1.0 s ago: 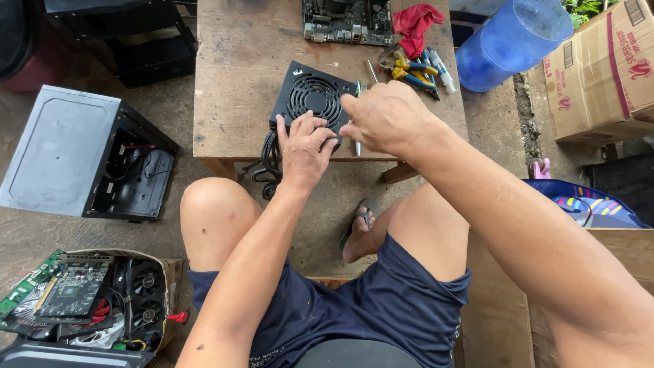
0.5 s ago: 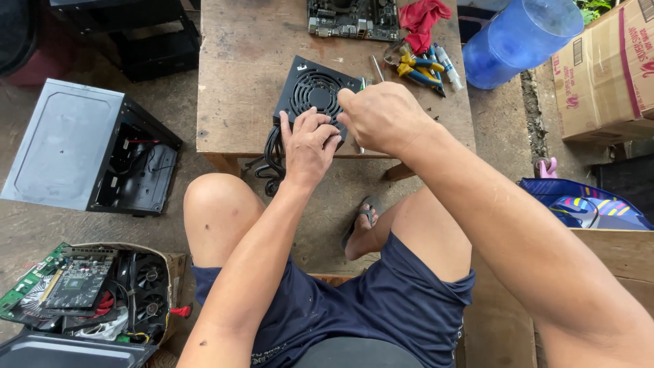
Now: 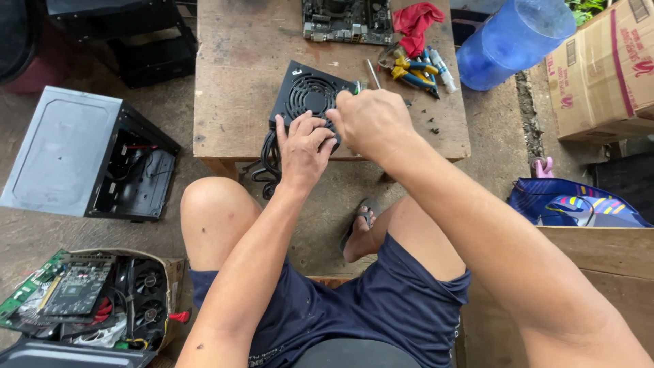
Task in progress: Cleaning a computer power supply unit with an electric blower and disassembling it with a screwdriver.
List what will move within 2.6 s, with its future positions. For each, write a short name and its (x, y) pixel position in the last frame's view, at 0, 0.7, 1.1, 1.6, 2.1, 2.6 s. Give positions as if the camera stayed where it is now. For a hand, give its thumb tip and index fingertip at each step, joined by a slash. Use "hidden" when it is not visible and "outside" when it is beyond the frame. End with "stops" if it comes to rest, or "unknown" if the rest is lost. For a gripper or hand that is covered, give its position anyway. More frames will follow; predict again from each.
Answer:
red-handled screwdriver: hidden (405, 117) (448, 160) (442, 121) (435, 118) hidden
left hand: (334, 142)/(330, 139) (329, 145)/(325, 141) (333, 170)/(328, 160) (338, 214)/(338, 209) (340, 206)/(339, 206) (353, 185)/(356, 182)
right hand: (330, 111)/(349, 116) (380, 120)/(387, 113) (466, 130)/(453, 143) (438, 119)/(433, 116) (435, 117)/(430, 118) (389, 155)/(383, 152)

